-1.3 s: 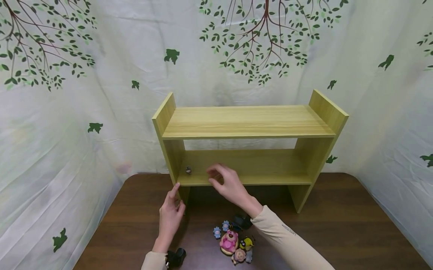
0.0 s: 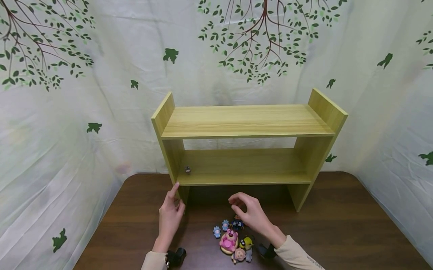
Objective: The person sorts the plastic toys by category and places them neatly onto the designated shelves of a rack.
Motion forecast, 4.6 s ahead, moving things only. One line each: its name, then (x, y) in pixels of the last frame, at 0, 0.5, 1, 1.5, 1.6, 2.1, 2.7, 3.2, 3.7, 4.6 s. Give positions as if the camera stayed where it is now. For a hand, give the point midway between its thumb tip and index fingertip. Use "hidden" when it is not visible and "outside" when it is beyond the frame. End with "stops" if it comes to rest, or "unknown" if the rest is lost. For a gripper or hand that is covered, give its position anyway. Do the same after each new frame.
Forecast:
small round pink figurine: (247, 221) (247, 221) (247, 221) (247, 220) (247, 220) (247, 219) (244, 221) (243, 218) (242, 213) (239, 210)
right hand: (224, 204) (233, 210) (237, 215) (238, 219) (238, 219) (238, 219) (235, 219) (234, 216) (233, 212) (230, 210)

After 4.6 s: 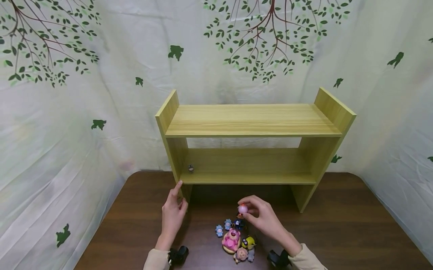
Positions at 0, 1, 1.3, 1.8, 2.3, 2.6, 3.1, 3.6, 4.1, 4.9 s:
small round pink figurine: (242, 208) (236, 198) (233, 193) (229, 188) (225, 183) (223, 179) (218, 174) (215, 170) (212, 168) (210, 169)
right hand: (234, 209) (227, 195) (223, 191) (220, 187) (216, 181) (214, 177) (210, 171) (205, 167) (203, 165) (201, 165)

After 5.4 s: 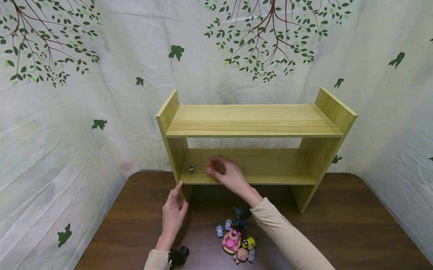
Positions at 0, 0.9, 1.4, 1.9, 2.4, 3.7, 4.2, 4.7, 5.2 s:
right hand: (202, 165) (220, 170) (225, 177) (229, 184) (228, 197) (230, 219) (231, 220) (231, 220) (231, 213)

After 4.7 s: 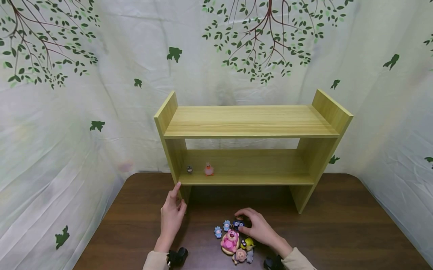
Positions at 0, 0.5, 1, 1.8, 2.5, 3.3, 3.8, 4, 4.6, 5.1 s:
figurine in dark blue outfit: (238, 223) (238, 218) (236, 215) (234, 207) (234, 198) (233, 189) (232, 182) (232, 179) (230, 174) (229, 171)
right hand: (230, 221) (229, 214) (228, 211) (227, 205) (226, 197) (226, 188) (225, 182) (224, 178) (223, 171) (222, 168)

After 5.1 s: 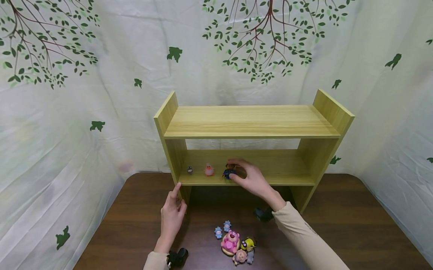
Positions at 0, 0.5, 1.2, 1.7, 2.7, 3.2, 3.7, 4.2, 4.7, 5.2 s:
right hand: (222, 168) (222, 168) (223, 168) (231, 170) (239, 187) (235, 203) (233, 216) (234, 227) (236, 236) (237, 242)

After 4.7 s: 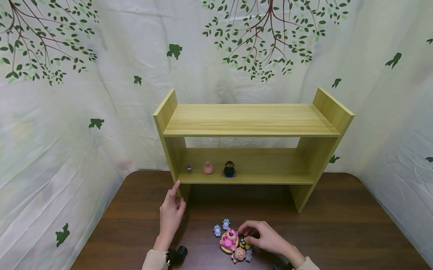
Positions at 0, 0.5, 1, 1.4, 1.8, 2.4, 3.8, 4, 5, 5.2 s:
yellow minion toy: (246, 242) (246, 243) (246, 242) (247, 238) (248, 233) (247, 225) (253, 197) (253, 194) (254, 178) (254, 176)
right hand: (235, 236) (237, 241) (237, 243) (239, 237) (239, 231) (238, 222) (245, 193) (246, 190) (248, 175) (247, 172)

